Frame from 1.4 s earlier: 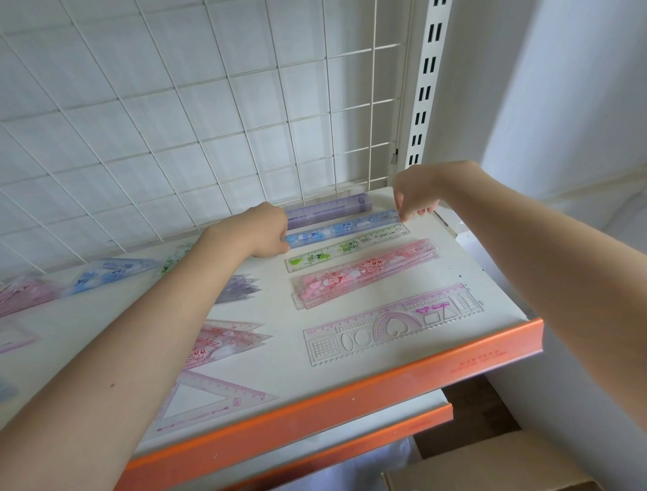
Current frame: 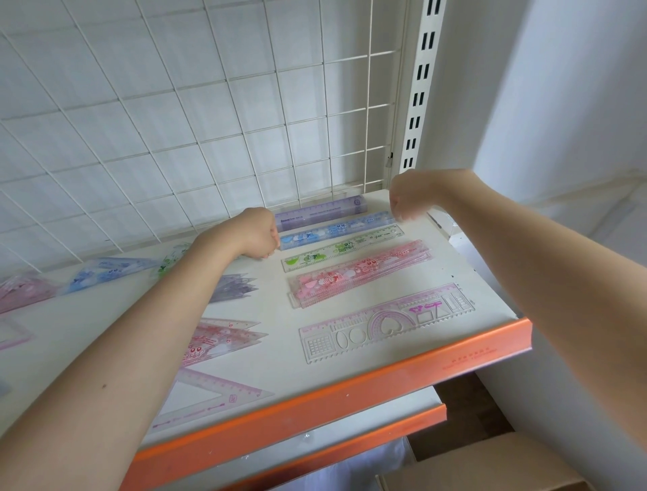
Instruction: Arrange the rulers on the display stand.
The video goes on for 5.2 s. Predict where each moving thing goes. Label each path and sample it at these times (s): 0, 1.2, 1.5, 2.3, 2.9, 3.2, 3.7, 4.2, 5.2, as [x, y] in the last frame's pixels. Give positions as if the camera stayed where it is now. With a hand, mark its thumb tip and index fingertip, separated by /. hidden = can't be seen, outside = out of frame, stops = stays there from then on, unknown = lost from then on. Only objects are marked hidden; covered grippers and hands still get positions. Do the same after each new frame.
left hand: [266, 237]/[274, 250] [283, 242]/[280, 230] [284, 244]/[281, 235] [284, 248]/[279, 239] [285, 240]/[285, 226] [266, 252]/[296, 244] [272, 260]/[293, 244] [308, 303]/[297, 275] [298, 296]/[301, 290]
right hand: [400, 210]/[405, 220] [393, 221]/[394, 215] [393, 220]/[394, 215] [392, 220]/[393, 216] [397, 212]/[396, 210] [408, 213]/[388, 222] [414, 217]/[384, 220] [425, 265]/[408, 241] [428, 260]/[417, 252]

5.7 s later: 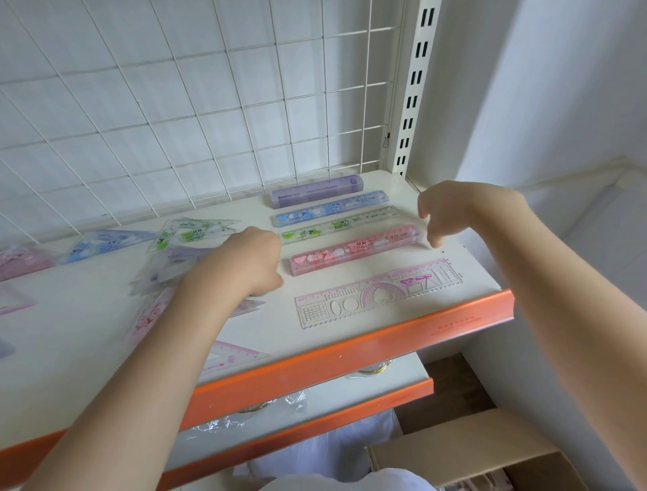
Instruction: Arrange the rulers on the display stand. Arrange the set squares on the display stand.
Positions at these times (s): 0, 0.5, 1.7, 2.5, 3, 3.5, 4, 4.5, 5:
stack of pink patterned rulers: [355, 249] [355, 249] [353, 247] [318, 243] stops
clear pink stencil ruler: [380, 294] [380, 294] [380, 294] [380, 294] [380, 295] [381, 294] [330, 281] stops
left hand: [276, 275]/[269, 264] [268, 270]/[279, 270] [283, 266]/[284, 272] [306, 299]/[308, 285] [328, 307]/[324, 279] [326, 304]/[321, 275] [210, 259]/[208, 232] [120, 246]/[122, 238] [150, 248]/[139, 253]
right hand: [434, 243]/[426, 220] [431, 240]/[427, 232] [420, 237]/[433, 228] [423, 251]/[412, 249] [403, 272]/[409, 261] [403, 262]/[408, 257] [291, 241]/[298, 235] [224, 228]/[229, 222] [222, 235]/[223, 216]

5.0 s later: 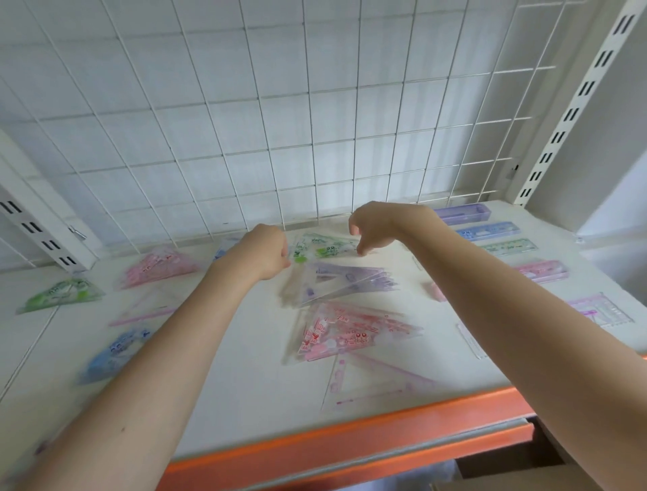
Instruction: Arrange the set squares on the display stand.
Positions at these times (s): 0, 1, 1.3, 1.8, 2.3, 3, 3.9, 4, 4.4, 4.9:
stack of purple long set squares: [337, 281] [337, 281] [337, 281] [334, 280] [333, 281] [333, 275] [338, 266] stops
left hand: [287, 261]/[281, 265] [291, 248]/[292, 253] [291, 246]/[294, 253] [285, 283]/[275, 271] [298, 307]/[291, 279] [294, 292]/[293, 282] [304, 280]/[308, 255] [308, 282]/[306, 260] [307, 281]/[304, 256] [324, 282]/[323, 240]
right hand: [358, 254]/[352, 234] [362, 243]/[363, 234] [363, 243]/[366, 233] [364, 271]/[355, 249] [373, 290]/[366, 271] [369, 283]/[366, 270] [377, 275]/[375, 263] [374, 276]/[370, 259] [369, 275]/[363, 258] [356, 278]/[349, 258]

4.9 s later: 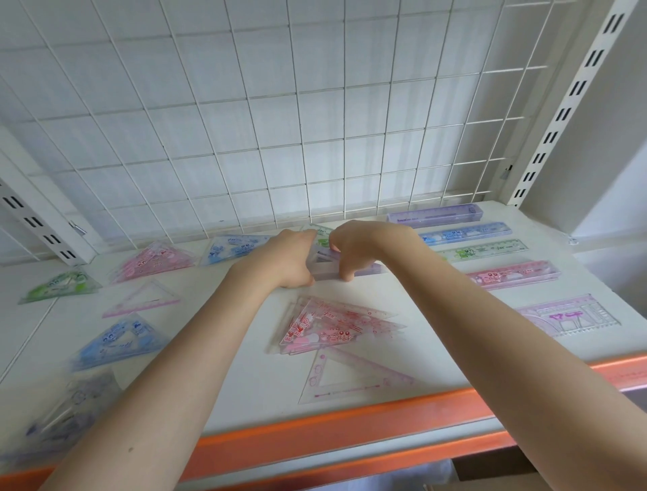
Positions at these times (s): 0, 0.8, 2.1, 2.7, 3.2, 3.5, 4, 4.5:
left hand: [312, 279]/[312, 238] [316, 278]/[317, 232] [308, 280]/[296, 274] [311, 279]/[296, 272] [289, 285]/[271, 274] [286, 286]/[280, 279] [284, 277]/[279, 275] [280, 276]/[273, 274]
right hand: [343, 275]/[338, 256] [347, 275]/[348, 263] [346, 276]/[344, 259] [344, 276]/[343, 260] [369, 280]/[366, 253] [394, 276]/[392, 264] [388, 264]/[388, 259] [391, 264]/[389, 257]

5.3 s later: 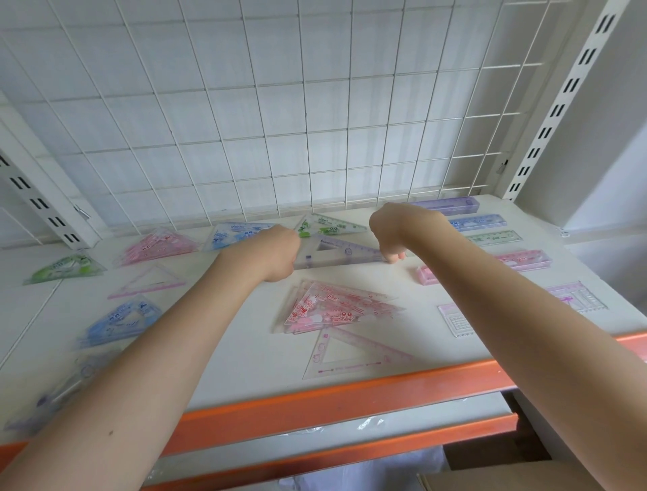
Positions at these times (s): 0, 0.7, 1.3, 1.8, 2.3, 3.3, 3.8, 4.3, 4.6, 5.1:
stack of pink patterned long set squares: [328, 307] [328, 307] [328, 307] [328, 307] [331, 307] [340, 300] [338, 301] [341, 294] [336, 296] [331, 299]
left hand: [277, 258]/[277, 262] [280, 269]/[262, 274] [276, 274]/[262, 280] [267, 272]/[268, 273] [296, 333]/[284, 306] [296, 304]/[302, 309] [306, 316]/[299, 314] [323, 303]/[327, 274] [304, 309]/[300, 294] [305, 302]/[296, 303]
right hand: [396, 252]/[396, 245] [328, 262]/[323, 244] [326, 261]/[320, 248] [325, 259]/[320, 239] [376, 326]/[366, 291] [379, 303]/[382, 300] [371, 305]/[361, 287] [358, 306]/[355, 289] [352, 299]/[332, 276] [349, 300]/[344, 293]

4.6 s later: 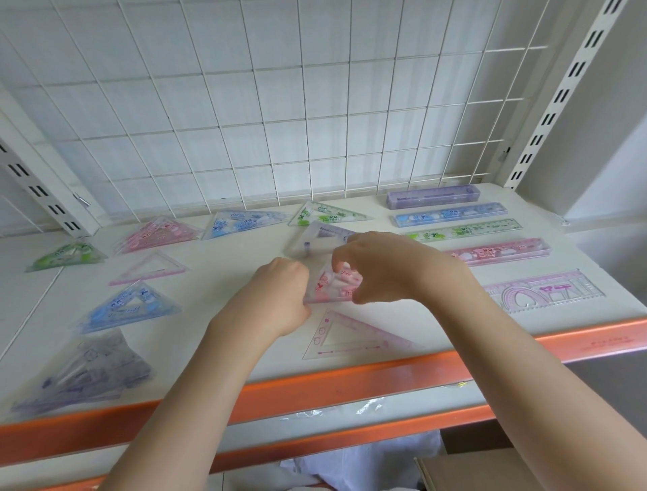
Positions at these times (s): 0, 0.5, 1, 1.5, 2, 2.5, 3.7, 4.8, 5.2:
stack of pink patterned long set squares: [335, 283] [330, 286] [349, 284] [359, 284] [361, 285] [350, 283] stops
left hand: [303, 296]/[300, 281] [304, 289]/[296, 290] [342, 290]/[343, 274] [351, 289]/[350, 278] [346, 293]/[343, 286] [322, 295]/[307, 279] [298, 294]/[296, 303] [299, 294]/[297, 304] [303, 294]/[301, 301]
right hand: [351, 286]/[331, 264] [347, 287]/[343, 280] [380, 290]/[366, 264] [415, 281]/[405, 273] [414, 277]/[408, 274] [424, 288]/[427, 280] [430, 280]/[422, 277] [430, 282]/[425, 281] [434, 283]/[440, 289]

